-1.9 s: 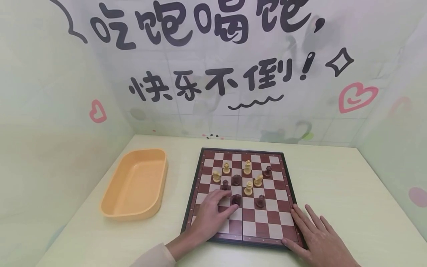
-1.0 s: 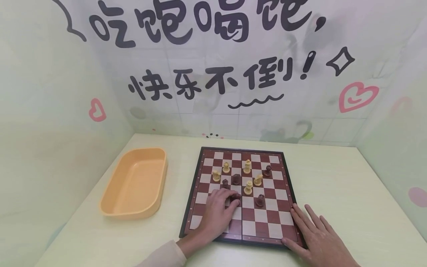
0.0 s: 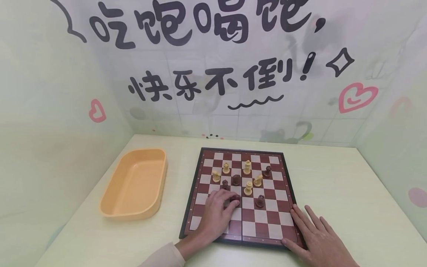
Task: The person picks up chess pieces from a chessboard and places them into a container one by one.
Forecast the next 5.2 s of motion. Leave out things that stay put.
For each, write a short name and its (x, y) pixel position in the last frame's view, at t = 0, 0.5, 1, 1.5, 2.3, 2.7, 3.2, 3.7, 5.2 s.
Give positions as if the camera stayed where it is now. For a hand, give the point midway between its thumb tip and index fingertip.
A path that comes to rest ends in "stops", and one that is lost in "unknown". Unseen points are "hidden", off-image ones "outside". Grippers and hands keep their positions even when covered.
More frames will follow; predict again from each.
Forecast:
dark brown chess knight: (236, 199) (232, 196) (223, 191) (215, 188) (203, 183) (195, 178) (183, 176) (170, 173) (155, 179)
left hand: (232, 198) (229, 195) (220, 191) (212, 188) (201, 183) (193, 180) (182, 178) (168, 174) (148, 171)

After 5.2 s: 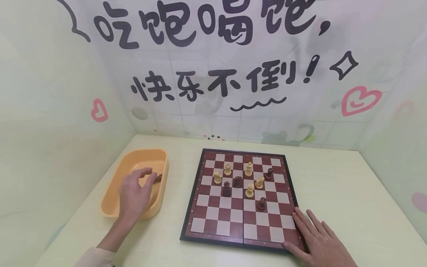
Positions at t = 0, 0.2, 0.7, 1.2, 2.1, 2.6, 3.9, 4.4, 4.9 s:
left hand: (148, 172) (149, 171) (156, 172) (163, 174) (181, 177) (190, 177) (213, 185) (219, 186) (224, 186)

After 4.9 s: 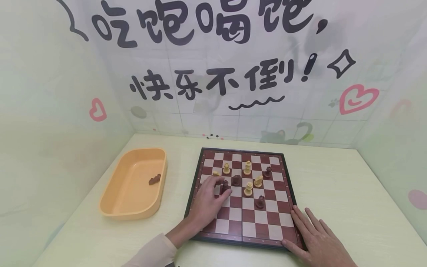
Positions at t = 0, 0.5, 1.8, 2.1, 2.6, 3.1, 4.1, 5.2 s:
tall dark brown chess piece: (225, 187) (224, 187) (224, 185) (223, 185) (223, 185) (223, 178) (213, 173) (195, 168)
left hand: (222, 184) (224, 184) (223, 185) (223, 185) (223, 185) (223, 178) (215, 173) (196, 167)

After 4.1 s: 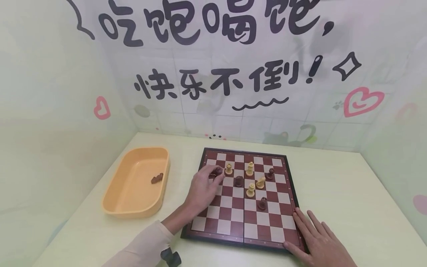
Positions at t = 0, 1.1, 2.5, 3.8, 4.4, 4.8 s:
tall dark brown chess piece: (216, 173) (200, 168) (175, 164) (152, 171) (148, 176) (150, 204)
left hand: (217, 173) (198, 167) (179, 162) (155, 166) (150, 169) (152, 165)

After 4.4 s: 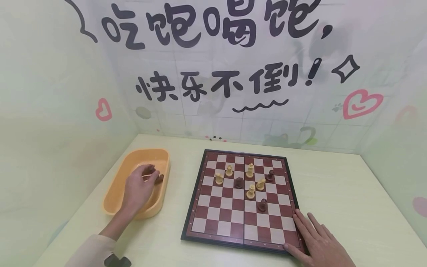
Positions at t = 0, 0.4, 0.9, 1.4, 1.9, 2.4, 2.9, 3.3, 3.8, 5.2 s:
tall dark brown chess piece: (149, 171) (151, 199) stops
left hand: (151, 169) (152, 166) (164, 166) (174, 167) (187, 168) (196, 170) (204, 173) (209, 175) (213, 176) (215, 177)

